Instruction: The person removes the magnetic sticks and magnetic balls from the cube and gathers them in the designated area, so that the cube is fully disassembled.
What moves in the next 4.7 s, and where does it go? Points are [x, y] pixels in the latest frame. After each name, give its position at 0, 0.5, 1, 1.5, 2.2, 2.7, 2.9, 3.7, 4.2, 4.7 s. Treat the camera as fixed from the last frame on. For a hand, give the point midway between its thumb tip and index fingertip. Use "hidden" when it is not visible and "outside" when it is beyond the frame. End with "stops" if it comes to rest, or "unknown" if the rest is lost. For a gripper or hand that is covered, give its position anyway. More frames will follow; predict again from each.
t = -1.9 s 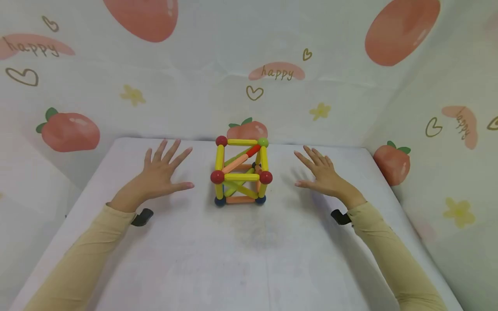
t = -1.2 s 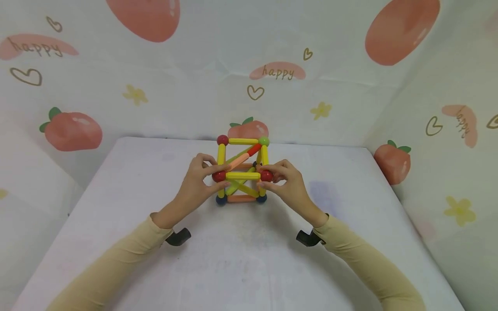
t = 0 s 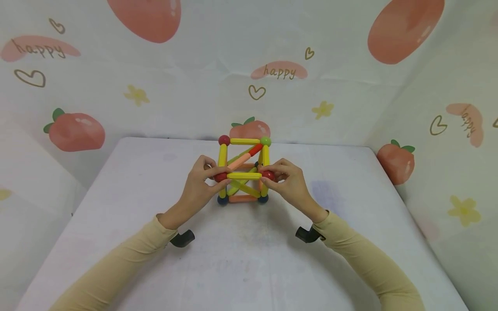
red magnetic ball: [268, 176] [268, 177] [268, 176] [269, 176] [269, 176] [270, 174] [270, 173] [280, 168] [293, 161] [299, 164]
right hand: [259, 176] [259, 176] [258, 177] [262, 180] [262, 178] [262, 176] [260, 175] [270, 168] [288, 161] [296, 162]

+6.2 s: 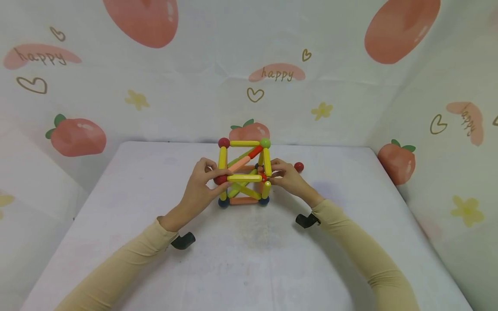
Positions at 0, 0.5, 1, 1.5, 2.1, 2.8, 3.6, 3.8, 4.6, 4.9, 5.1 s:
yellow magnetic stick: [244, 178] [244, 178] [244, 178] [244, 178] [242, 179] [233, 180] [302, 192] [304, 198] [299, 198] [297, 192] [296, 191]
right hand: [262, 175] [262, 176] [263, 174] [269, 173] [235, 178] [227, 180] [299, 180] [302, 187] [296, 187] [293, 181] [293, 181]

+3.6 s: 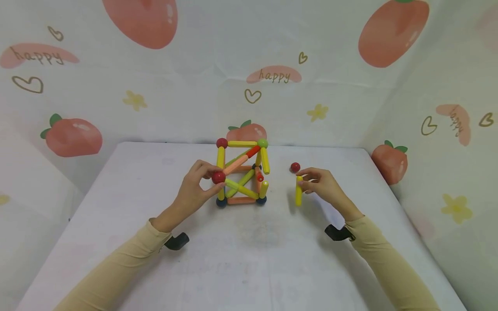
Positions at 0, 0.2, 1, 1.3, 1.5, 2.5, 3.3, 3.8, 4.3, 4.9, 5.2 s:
right hand: [296, 180] [299, 187] [293, 187] [290, 181] [290, 181] [271, 162] [263, 163] [270, 155] [264, 153] [264, 187] [259, 193]

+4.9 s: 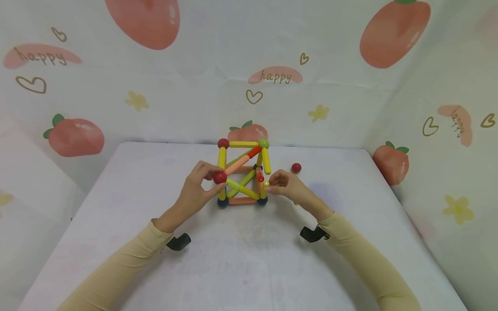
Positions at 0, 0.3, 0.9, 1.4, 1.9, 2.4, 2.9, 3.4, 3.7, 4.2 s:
yellow magnetic stick: [265, 191] [264, 191] [267, 189] [270, 186] [291, 182] [304, 188] [300, 191] stops
right hand: [265, 187] [261, 194] [263, 195] [265, 190] [287, 179] [301, 183] [297, 186] [296, 187] [297, 187] [280, 160]

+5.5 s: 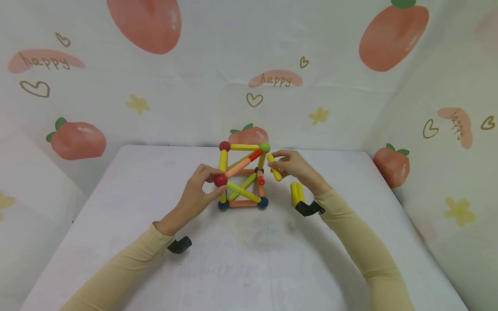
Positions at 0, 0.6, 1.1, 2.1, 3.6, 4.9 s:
yellow magnetic stick: [274, 167] [305, 179] [307, 192] [306, 194] hidden [308, 196]
short red magnetic stick: [261, 181] [261, 181] [261, 181] [261, 181] [261, 181] [278, 195]
right hand: [267, 161] [301, 170] [304, 184] [302, 187] [262, 181] [272, 196]

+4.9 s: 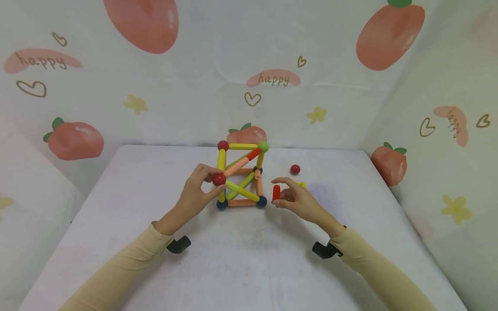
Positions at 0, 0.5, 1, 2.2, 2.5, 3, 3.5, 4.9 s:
short red magnetic stick: [276, 194] [292, 224] [296, 226] stops
peach magnetic stick: [258, 175] [258, 175] [258, 175] [258, 175] [258, 175] [261, 172] [277, 172] [312, 194]
right hand: [270, 195] [289, 223] [291, 223] [258, 177] [254, 176] [256, 174] [271, 179] [307, 189]

